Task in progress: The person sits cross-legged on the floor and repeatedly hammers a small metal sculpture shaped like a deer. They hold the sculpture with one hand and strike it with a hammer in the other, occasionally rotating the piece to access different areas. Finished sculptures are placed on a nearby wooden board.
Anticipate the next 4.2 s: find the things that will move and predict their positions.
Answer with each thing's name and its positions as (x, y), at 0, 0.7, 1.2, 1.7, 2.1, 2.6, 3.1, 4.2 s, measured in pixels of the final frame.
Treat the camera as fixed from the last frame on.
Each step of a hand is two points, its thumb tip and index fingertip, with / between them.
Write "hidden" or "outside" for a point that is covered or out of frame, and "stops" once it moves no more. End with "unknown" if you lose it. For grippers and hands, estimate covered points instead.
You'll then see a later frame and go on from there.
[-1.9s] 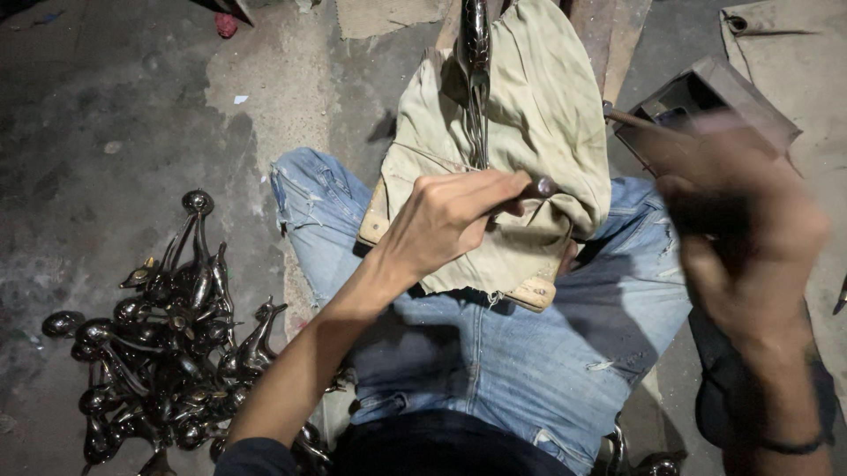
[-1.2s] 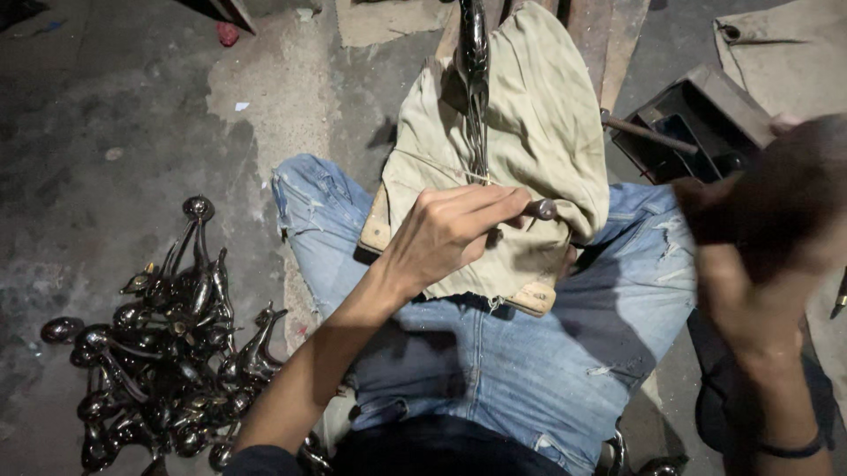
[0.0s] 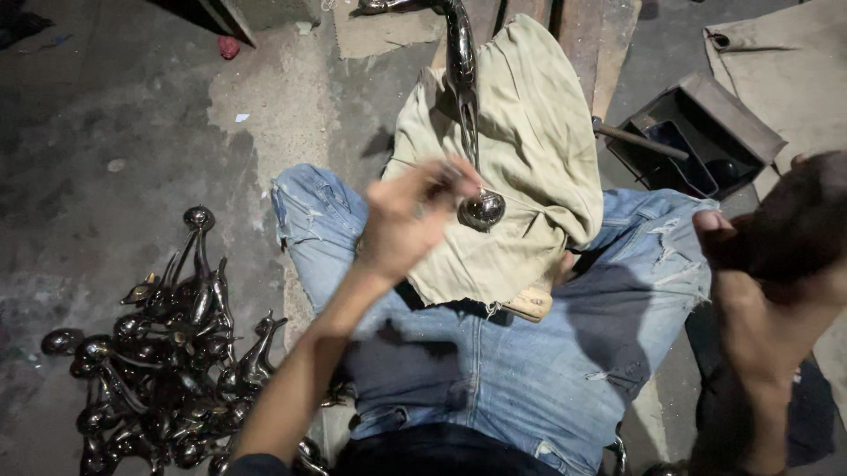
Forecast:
shiny metal deer sculpture: (461, 74) (461, 65) (461, 65) (494, 110) (510, 154) (587, 157) (612, 252) (474, 300)
metal chisel punch: (447, 182) outside outside (331, 6) (327, 138) (383, 75) (394, 148) (329, 233)
wooden mallet stick: (787, 218) (647, 237) (508, 338) stops
left hand: (462, 182)/(476, 169) outside outside (420, 62)/(361, 65) (433, 172)/(362, 189) (473, 89)/(420, 75) (467, 174)/(425, 177) (375, 226)/(367, 214)
right hand: (715, 254)/(773, 206) (616, 263)/(685, 227) (604, 271)/(662, 219) (599, 265)/(632, 220) (490, 261)/(537, 185) (571, 206)/(597, 159) (580, 287)/(649, 230) (568, 247)/(572, 227)

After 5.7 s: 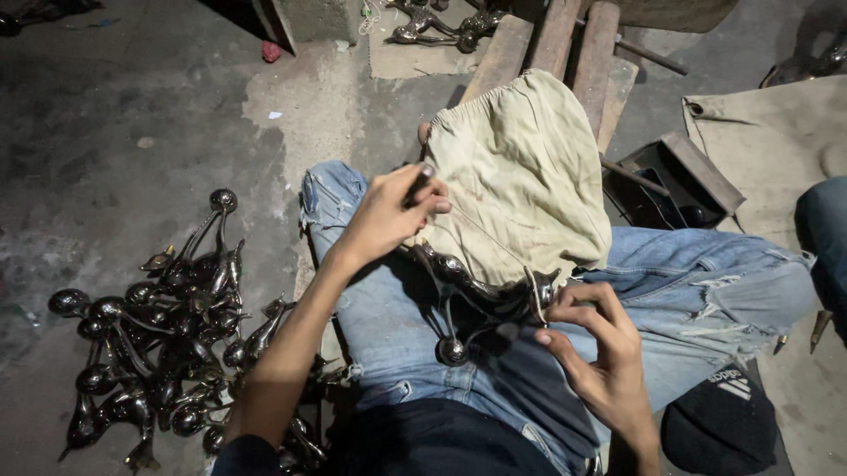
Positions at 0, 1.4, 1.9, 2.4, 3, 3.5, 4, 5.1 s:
metal chisel punch: (418, 185) (346, 271) (511, 441) (613, 330) (611, 305) (610, 301) (606, 300) (601, 325)
white string loop: (536, 297) (433, 269) stops
left hand: (442, 198)/(423, 199) (377, 263)/(370, 275) (524, 434)/(546, 406) (535, 346)/(503, 266) (495, 311)/(512, 266) (500, 306)/(515, 263) (503, 306)/(516, 263) (510, 303)/(514, 261)
right hand: (539, 335)/(551, 319) (568, 325)/(576, 315) (495, 428)/(492, 396) (587, 321)/(656, 315) (557, 301)/(568, 289) (552, 296)/(562, 284) (552, 298)/(560, 288) (549, 313)/(560, 306)

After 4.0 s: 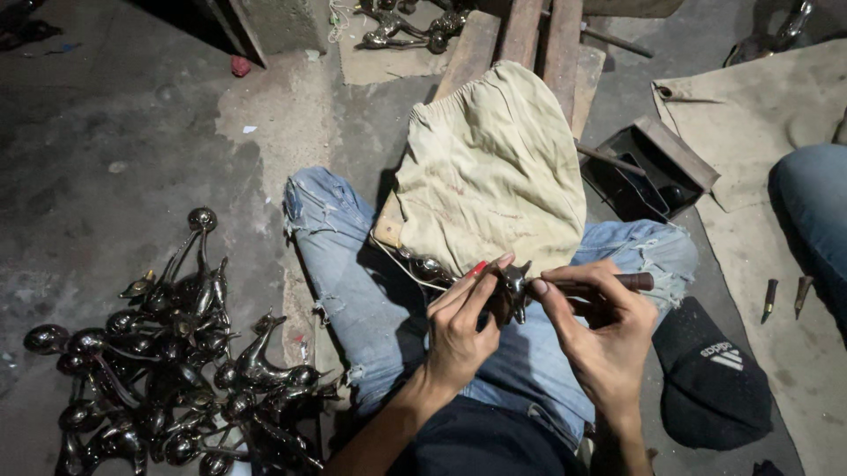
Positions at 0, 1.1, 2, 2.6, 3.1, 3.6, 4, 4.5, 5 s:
shiny metal deer sculpture: (487, 288) (487, 288) (486, 285) (487, 285) (512, 305) stops
metal chisel punch: (596, 283) (593, 308) (594, 309) (613, 327) (558, 266) (532, 223) (525, 230) (537, 229) (538, 232)
wooden mallet stick: hidden hidden hidden hidden hidden hidden hidden (676, 255) (722, 106)
left hand: (495, 300)/(503, 255) (501, 295)/(501, 252) (502, 297)/(502, 254) (488, 301)/(496, 253) (518, 285)/(546, 221) (534, 264)/(540, 220) (533, 264)/(534, 235) (529, 252)/(537, 232) (525, 253)/(535, 236)
right hand: (543, 287)/(549, 276) (541, 302)/(551, 294) (544, 308)/(549, 298) (560, 335)/(561, 325) (543, 283)/(574, 235) (631, 193)/(629, 192) (519, 248)/(521, 225) (652, 257)/(676, 232) (684, 203)/(675, 132)

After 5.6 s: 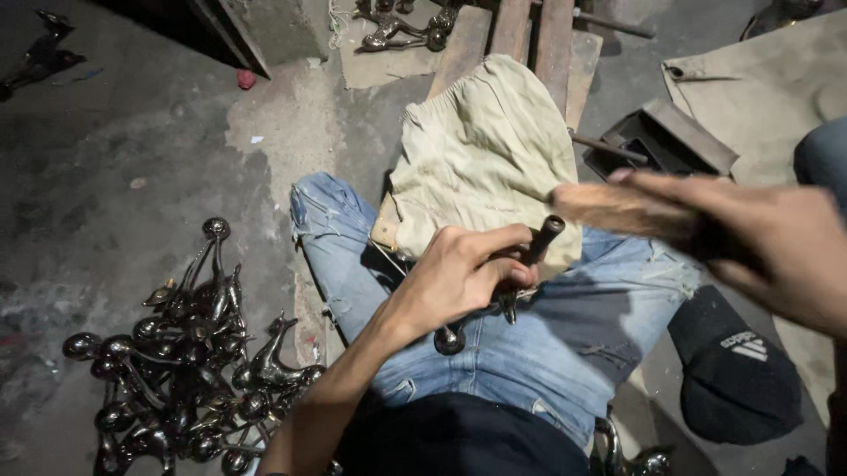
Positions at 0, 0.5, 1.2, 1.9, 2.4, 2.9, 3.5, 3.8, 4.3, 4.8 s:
metal chisel punch: (541, 243) (529, 242) (531, 266) (534, 273) (532, 286) (532, 292) (530, 285) (527, 279) (525, 274) (463, 244)
wooden mallet stick: (642, 218) (769, 131) (728, 202) (628, 259) (763, 224) (725, 241) (780, 222) (813, 219) (627, 248) (758, 273)
left hand: (516, 262)/(536, 238) (513, 265)/(523, 245) (502, 279)/(535, 258) (504, 291)/(536, 264) (490, 291)/(533, 272) (486, 305)/(523, 281) (495, 296)/(532, 271) (505, 292)/(531, 265) (513, 289)/(527, 274) (491, 257)/(488, 240)
right hand: (703, 254)/(667, 177) (705, 223)/(710, 136) (710, 270)/(691, 188) (697, 275)/(677, 202) (730, 283)/(717, 228) (676, 273)/(609, 207) (708, 249)/(704, 195) (742, 261)/(757, 216) (685, 283)/(664, 214) (684, 253)/(716, 243)

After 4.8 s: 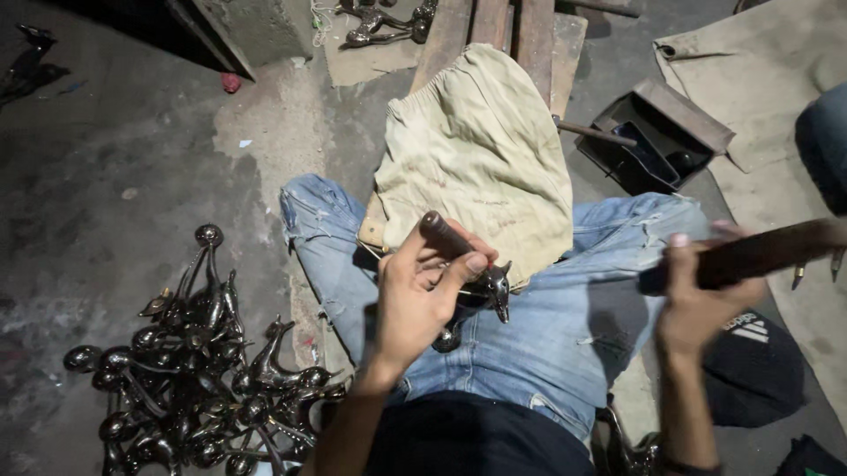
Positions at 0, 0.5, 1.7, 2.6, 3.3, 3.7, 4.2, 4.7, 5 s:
metal chisel punch: (450, 241) (485, 254) (501, 265) (510, 269) (524, 283) (518, 276) (522, 290) (516, 278) (512, 275)
wooden mallet stick: (754, 255) (617, 195) (619, 153) (698, 175) (619, 233) (685, 191) (615, 226) (776, 172) (680, 181)
left hand: (479, 253)/(475, 236) (490, 266)/(494, 255) (492, 276)/(496, 271) (483, 291)/(500, 258) (485, 300)/(513, 269) (482, 297)/(509, 266) (490, 299)/(515, 278) (488, 293)/(503, 265) (492, 293)/(509, 268)
right hand: (678, 237)/(710, 226) (635, 245)/(639, 174) (669, 188)/(608, 121) (673, 211)/(687, 135) (680, 229)/(646, 187) (685, 246)/(670, 167) (677, 256)/(655, 213) (701, 208)/(734, 115) (702, 226)/(664, 133)

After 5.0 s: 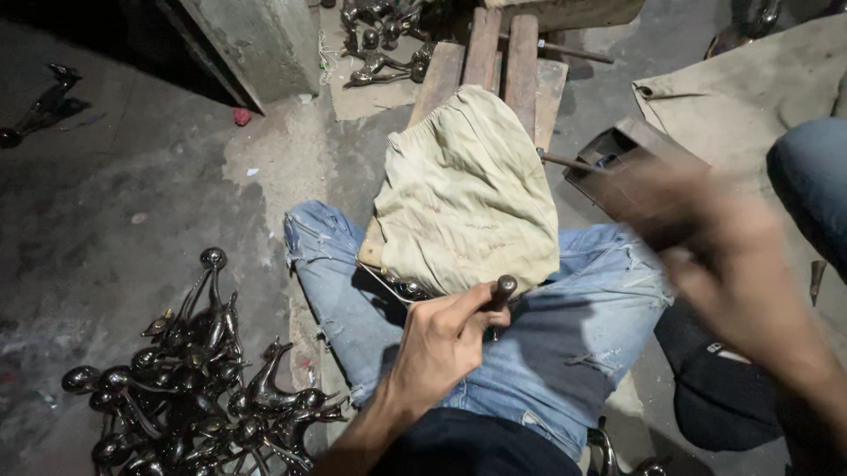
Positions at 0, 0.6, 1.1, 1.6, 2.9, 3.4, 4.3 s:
shiny metal deer sculpture: (413, 290) (413, 290) (434, 313) (456, 310) (464, 312) (470, 314) (441, 311)
metal chisel punch: (502, 294) (369, 251) (394, 301) (395, 317) (419, 359) (437, 288) (392, 178)
wooden mallet stick: (648, 205) (555, 291) (563, 303) (547, 276) (451, 238) (427, 236) (664, 237)
white string loop: (390, 288) (390, 288) (390, 288) (421, 362) (446, 360) (464, 331) (447, 336)
left hand: (484, 311)/(499, 287) (377, 269)/(378, 251) (391, 320)/(394, 295) (405, 341)/(415, 320) (411, 384)/(413, 369) (448, 317)/(450, 301) (410, 210)/(408, 191)
right hand: (672, 247)/(631, 163) (522, 329)/(536, 298) (525, 335)/(533, 298) (540, 311)/(536, 270) (463, 273)/(469, 237) (450, 269)/(441, 226) (621, 242)/(648, 233)

